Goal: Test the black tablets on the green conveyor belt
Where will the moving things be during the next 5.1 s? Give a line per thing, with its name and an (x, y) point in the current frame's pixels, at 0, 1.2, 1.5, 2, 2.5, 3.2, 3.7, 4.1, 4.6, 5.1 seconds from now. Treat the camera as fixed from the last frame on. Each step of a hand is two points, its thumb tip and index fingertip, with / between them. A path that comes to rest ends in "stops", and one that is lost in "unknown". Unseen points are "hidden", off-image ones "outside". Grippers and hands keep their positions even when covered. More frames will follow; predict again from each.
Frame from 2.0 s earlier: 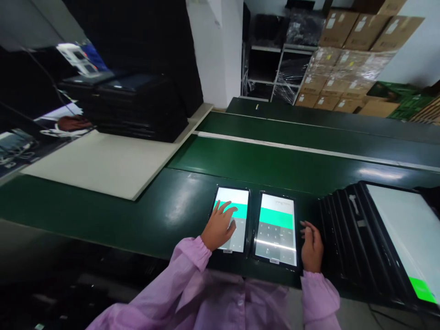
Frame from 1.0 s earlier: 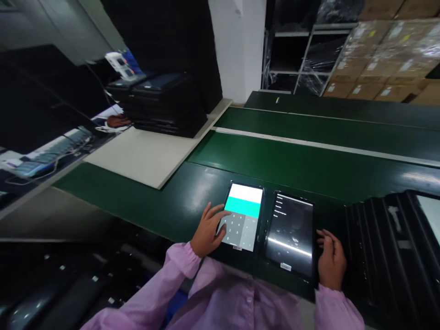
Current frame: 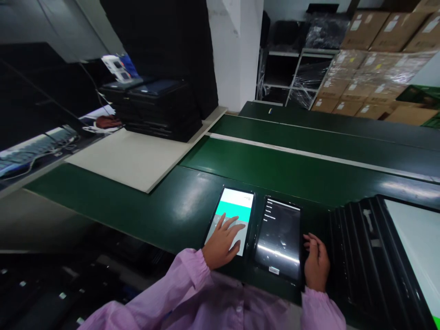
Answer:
left hand: (235, 240)/(246, 227) (236, 224)/(244, 213) (237, 226)/(246, 215) (235, 240)/(247, 227) (235, 240)/(245, 227) (235, 229)/(242, 215) (236, 227)/(244, 213) (225, 226)/(233, 212) (214, 231)/(221, 219) (237, 227)/(244, 213)

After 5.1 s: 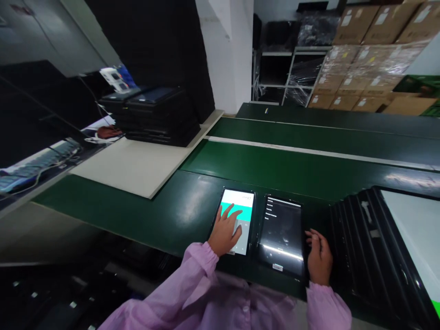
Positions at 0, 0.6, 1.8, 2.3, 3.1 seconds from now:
left hand: (239, 226)/(246, 212) (229, 215)/(231, 202) (225, 198)/(224, 187) (220, 202)/(222, 194) (226, 202)/(222, 189)
right hand: (314, 234)/(310, 230) (312, 233)/(309, 228) (304, 221)/(305, 214) (305, 227)/(304, 217) (301, 221)/(304, 216)

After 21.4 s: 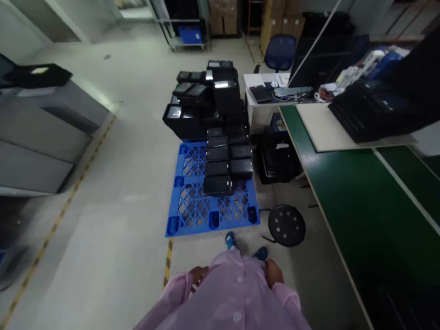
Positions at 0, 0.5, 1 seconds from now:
right hand: (267, 263)/(262, 263) (268, 238)/(265, 240) (268, 229)/(266, 233)

